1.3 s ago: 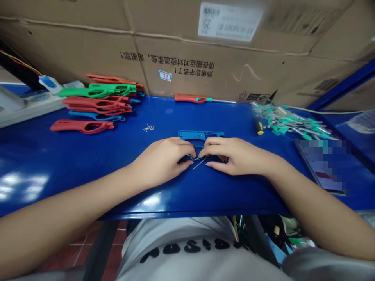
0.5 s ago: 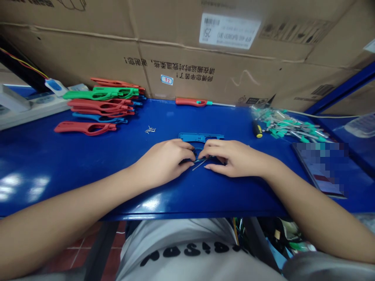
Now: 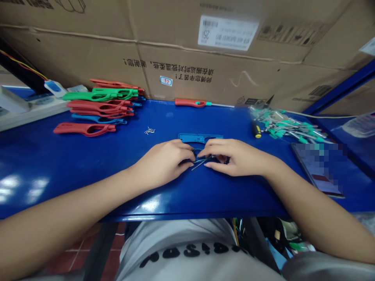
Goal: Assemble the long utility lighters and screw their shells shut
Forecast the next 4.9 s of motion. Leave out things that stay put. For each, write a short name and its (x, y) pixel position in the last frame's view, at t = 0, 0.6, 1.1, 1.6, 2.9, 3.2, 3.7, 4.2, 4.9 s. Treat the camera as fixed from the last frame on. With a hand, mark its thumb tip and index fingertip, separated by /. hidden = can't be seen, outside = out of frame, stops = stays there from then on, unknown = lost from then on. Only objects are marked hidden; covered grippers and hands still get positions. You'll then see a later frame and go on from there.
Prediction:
left hand: (192, 162)/(194, 164) (187, 164)/(194, 155) (183, 163)/(190, 154) (185, 161)/(194, 148) (192, 163)/(199, 156) (192, 162)/(197, 157) (192, 164)/(195, 156) (193, 163)/(196, 158) (192, 162)/(192, 159)
right hand: (209, 163)/(199, 159) (271, 115)/(267, 111) (273, 133)/(277, 132) (275, 137)/(276, 135) (214, 157)/(213, 158) (209, 158)/(207, 160) (206, 160)/(208, 162) stops

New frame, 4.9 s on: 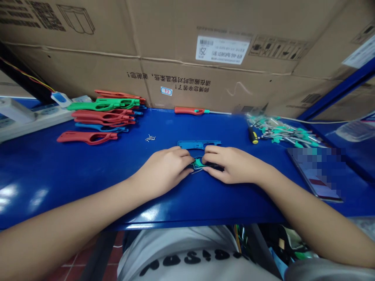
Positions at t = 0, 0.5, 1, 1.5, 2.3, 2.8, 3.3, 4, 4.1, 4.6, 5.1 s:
blue lighter body with metal tube: (197, 166) (196, 167) (198, 166) (199, 167) (197, 168) (198, 167) (198, 168) (200, 164) (200, 165) (200, 164) (206, 162)
left hand: (192, 169)/(192, 165) (191, 169)/(192, 168) (189, 171)/(193, 161) (194, 169)/(197, 160) (194, 168)/(197, 160) (191, 167)/(194, 162) (189, 165)/(190, 165) (192, 173)/(195, 162) (190, 170)/(194, 162) (191, 169)/(191, 163) (193, 166)/(197, 159)
right hand: (206, 168)/(206, 168) (205, 170)/(203, 170) (211, 168)/(208, 164) (210, 166)/(204, 165) (207, 170)/(204, 170) (209, 167)/(207, 169) (210, 168)/(207, 170) (208, 163)/(209, 167) (209, 162)/(209, 166) (208, 163)/(209, 164) (245, 130)/(235, 121)

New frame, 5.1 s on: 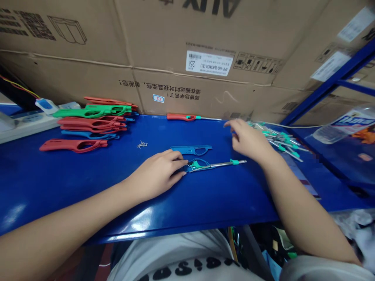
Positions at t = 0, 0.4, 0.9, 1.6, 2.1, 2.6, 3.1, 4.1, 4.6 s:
clear lighter gas tank: hidden hidden hidden hidden (226, 129) (186, 159) (179, 150) (179, 157) (179, 158)
left hand: (185, 172)/(189, 165) (184, 172)/(188, 165) (184, 171)/(188, 165) (184, 172)/(188, 166) (190, 166)/(193, 151) (191, 165)/(194, 160) (185, 151)/(184, 155) (186, 156)/(186, 159) (187, 157)/(186, 161)
right hand: (233, 135)/(224, 127) (264, 123)/(260, 122) (257, 135)/(255, 132) (256, 131)/(254, 129) (225, 127)/(224, 125) (188, 155)/(184, 157) (197, 173)/(195, 170) (192, 159)/(189, 161) (192, 158)/(192, 161)

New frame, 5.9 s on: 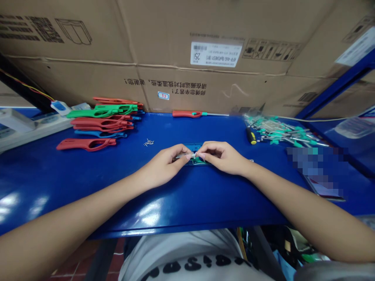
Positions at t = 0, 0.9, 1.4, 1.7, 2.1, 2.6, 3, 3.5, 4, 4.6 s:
left hand: (193, 155)/(192, 160) (196, 158)/(195, 160) (196, 155)/(195, 159) (196, 155)/(196, 162) (196, 158)/(196, 165) (194, 154)/(196, 161) (195, 155)/(197, 161) (195, 158)/(196, 169) (194, 157)/(199, 155) (188, 160)/(187, 157)
right hand: (199, 155)/(197, 159) (197, 156)/(199, 160) (197, 152)/(202, 157) (197, 152)/(203, 157) (195, 157)/(202, 160) (198, 150)/(199, 157) (198, 151)/(200, 156) (196, 154)/(200, 158) (196, 149)/(201, 157) (200, 143)/(199, 150)

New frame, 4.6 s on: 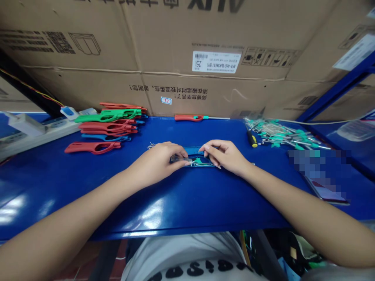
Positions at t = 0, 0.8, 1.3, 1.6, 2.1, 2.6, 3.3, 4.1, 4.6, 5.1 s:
left hand: (190, 162)/(189, 160) (184, 166)/(186, 165) (185, 166)/(186, 165) (184, 165)/(187, 164) (184, 166)/(187, 165) (191, 171)/(196, 165) (189, 167)/(199, 166) (190, 168)/(199, 168) (191, 168)/(200, 168) (194, 164)/(200, 159)
right hand: (202, 146)/(200, 153) (199, 162)/(192, 163) (198, 168)/(189, 166) (198, 166)/(189, 166) (205, 162)/(200, 160) (205, 168)/(204, 165) (208, 164)/(204, 165) (209, 165)/(207, 167) (206, 165)/(205, 165) (212, 157)/(210, 156)

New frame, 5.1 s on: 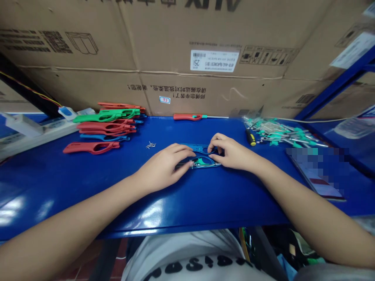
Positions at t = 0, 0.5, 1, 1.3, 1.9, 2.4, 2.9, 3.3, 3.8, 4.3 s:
blue lighter shell cover: (199, 148) (196, 155) (203, 136) (201, 137) (197, 141) (197, 143) (196, 147) (207, 145) (201, 148) (193, 146)
left hand: (193, 163)/(199, 158) (186, 159)/(193, 150) (186, 163)/(184, 160) (186, 167)/(187, 165) (185, 166)/(187, 168) (185, 166)/(187, 166) (187, 154)/(192, 139) (187, 168)/(188, 165) (187, 169)/(189, 168) (190, 165)/(190, 165)
right hand: (211, 156)/(209, 155) (202, 150)/(205, 153) (215, 134)/(216, 138) (212, 136)/(213, 140) (209, 138)/(211, 142) (206, 138)/(210, 143) (206, 139)/(209, 144) (215, 137)/(218, 142) (208, 147)/(207, 145) (200, 167)/(196, 164)

